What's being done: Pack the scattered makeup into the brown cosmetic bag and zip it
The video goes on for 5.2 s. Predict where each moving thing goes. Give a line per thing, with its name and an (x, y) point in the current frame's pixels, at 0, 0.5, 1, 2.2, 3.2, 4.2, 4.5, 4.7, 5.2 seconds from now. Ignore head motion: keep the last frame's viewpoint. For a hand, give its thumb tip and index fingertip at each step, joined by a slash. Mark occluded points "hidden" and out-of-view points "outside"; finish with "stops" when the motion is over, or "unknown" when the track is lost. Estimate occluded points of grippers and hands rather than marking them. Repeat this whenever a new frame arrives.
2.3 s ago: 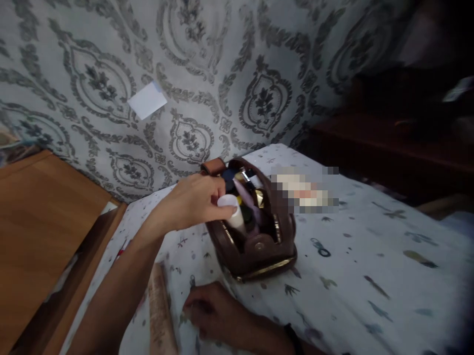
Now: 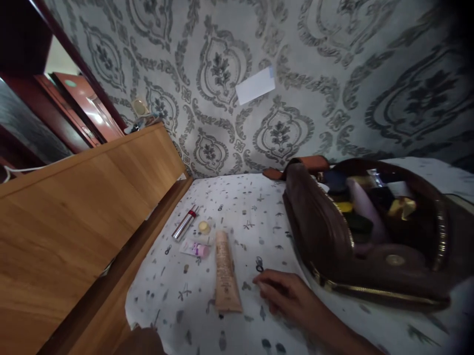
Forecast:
large peach cosmetic tube: (226, 273) (226, 273) (226, 273) (254, 304) (255, 279) (261, 274) (254, 255) (246, 244) (321, 192)
right hand: (254, 282)/(254, 294) (252, 285)/(251, 294) (252, 286)/(252, 296) (261, 274)/(253, 271) (280, 273)/(267, 266) (296, 261)/(277, 245) (303, 260)/(278, 245) (305, 261)/(276, 245) (295, 262)/(273, 259)

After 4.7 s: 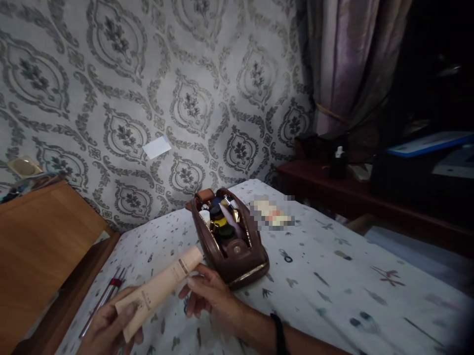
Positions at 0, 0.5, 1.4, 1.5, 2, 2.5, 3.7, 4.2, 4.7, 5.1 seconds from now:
large peach cosmetic tube: (160, 288) (187, 221) (214, 224) (214, 226) (215, 229) (216, 232) (208, 224) stops
small jar with yellow lid: (129, 294) (129, 294) (129, 294) (129, 294) (129, 294) (129, 294) (129, 294) (129, 294) (151, 279) (171, 266)
left hand: (139, 298)/(143, 289) (167, 217)/(163, 222) (216, 215)/(211, 209) (216, 218)/(214, 212) (221, 213)/(211, 213) (219, 218)/(211, 216) (199, 227)/(196, 228) (146, 282)/(153, 279) unknown
right hand: (187, 278)/(181, 275) (188, 282)/(184, 289) (189, 282)/(184, 293) (188, 283)/(184, 293) (188, 285)/(184, 295) (188, 286)/(185, 295) (185, 288)/(183, 297) (180, 292)/(179, 300) (185, 294)/(183, 302) (183, 289)/(183, 293)

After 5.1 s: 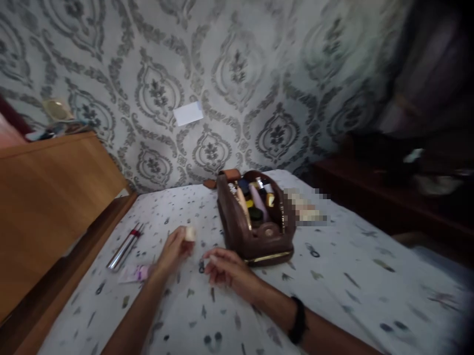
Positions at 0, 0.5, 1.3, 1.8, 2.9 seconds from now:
small jar with yellow lid: (190, 234) (203, 252) stops
left hand: (186, 228)/(190, 237) (202, 258)/(201, 245) (205, 263)/(202, 245) (203, 263)/(202, 246) (193, 249)/(200, 257)
right hand: (209, 257)/(203, 259) (202, 245)/(201, 251) (204, 246)/(204, 254) stops

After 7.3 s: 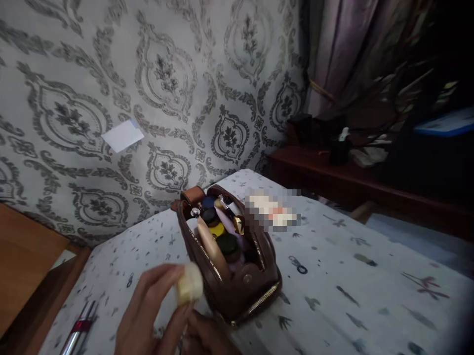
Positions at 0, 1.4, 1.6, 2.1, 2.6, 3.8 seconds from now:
small jar with yellow lid: (189, 284) (222, 234) stops
small pink tube: hidden outside outside outside outside (158, 351)
left hand: (177, 300)/(177, 272) (165, 268)/(172, 259) (161, 314)/(170, 307) (148, 343)/(158, 333) outside outside/(137, 326)
right hand: (174, 345)/(172, 334) (171, 354)/(173, 352) outside outside outside (171, 339)/(179, 338)

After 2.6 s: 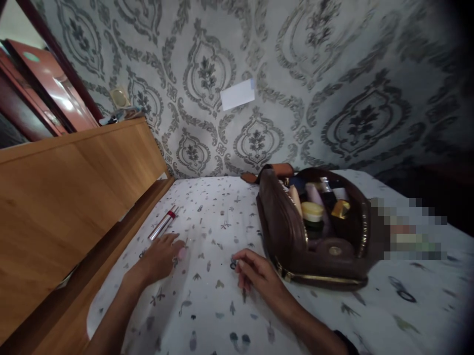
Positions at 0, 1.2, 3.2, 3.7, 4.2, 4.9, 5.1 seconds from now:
small pink tube: (178, 252) (232, 250) hidden hidden (345, 209) (356, 235) (344, 234)
left hand: (163, 255)/(183, 248) (224, 239)/(221, 229) unknown
right hand: (235, 258)/(233, 262) (251, 247)/(246, 254) unknown

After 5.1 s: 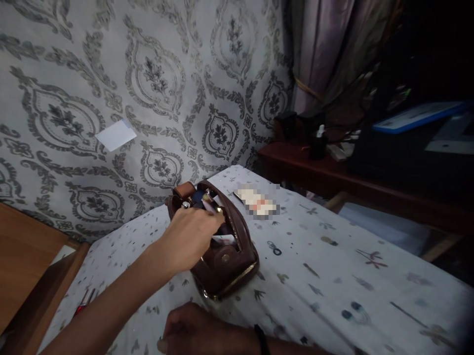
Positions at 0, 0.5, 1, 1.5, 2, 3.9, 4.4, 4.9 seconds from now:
left hand: (206, 228)/(214, 231) (215, 242)/(229, 245) (217, 237)/(229, 238) (194, 228)/(204, 235) (175, 241)/(185, 240) (225, 257)/(222, 259) (213, 249)/(212, 257) (205, 229)/(201, 235)

